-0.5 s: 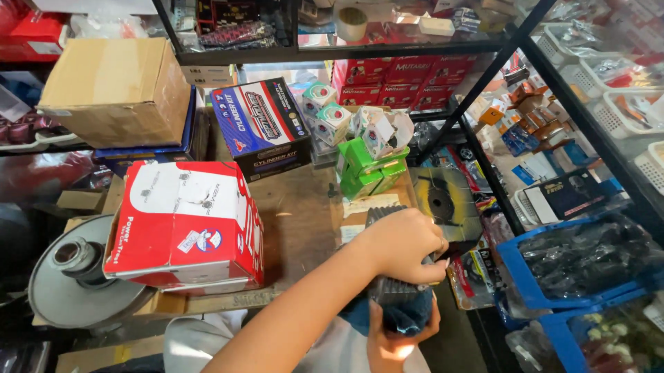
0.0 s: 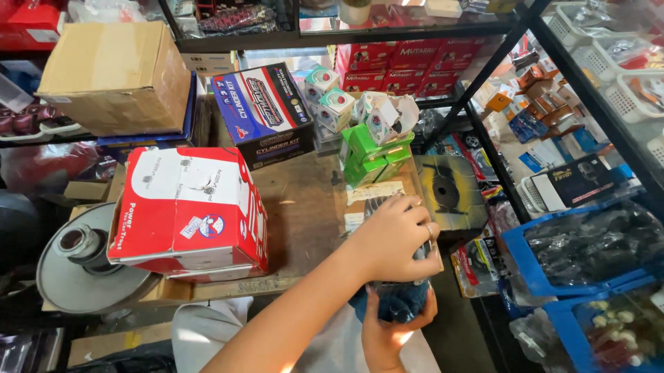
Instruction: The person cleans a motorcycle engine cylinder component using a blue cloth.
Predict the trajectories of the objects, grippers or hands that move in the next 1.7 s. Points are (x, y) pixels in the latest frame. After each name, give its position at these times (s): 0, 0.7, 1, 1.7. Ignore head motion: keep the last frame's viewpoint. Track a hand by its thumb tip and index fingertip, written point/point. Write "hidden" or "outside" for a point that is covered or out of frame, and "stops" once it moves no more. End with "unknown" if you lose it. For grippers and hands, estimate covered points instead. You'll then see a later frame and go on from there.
silver finned engine cylinder: (396, 243) (363, 255) (349, 246) (322, 266)
blue cloth: (397, 303) (369, 299) (370, 284) (364, 299)
left hand: (432, 260)/(429, 237) (365, 244)/(359, 196) (339, 224)/(328, 190) (284, 262)/(272, 227)
right hand: (369, 291)/(430, 291) (352, 294)/(380, 295) (361, 299)/(371, 280) (355, 313)/(350, 297)

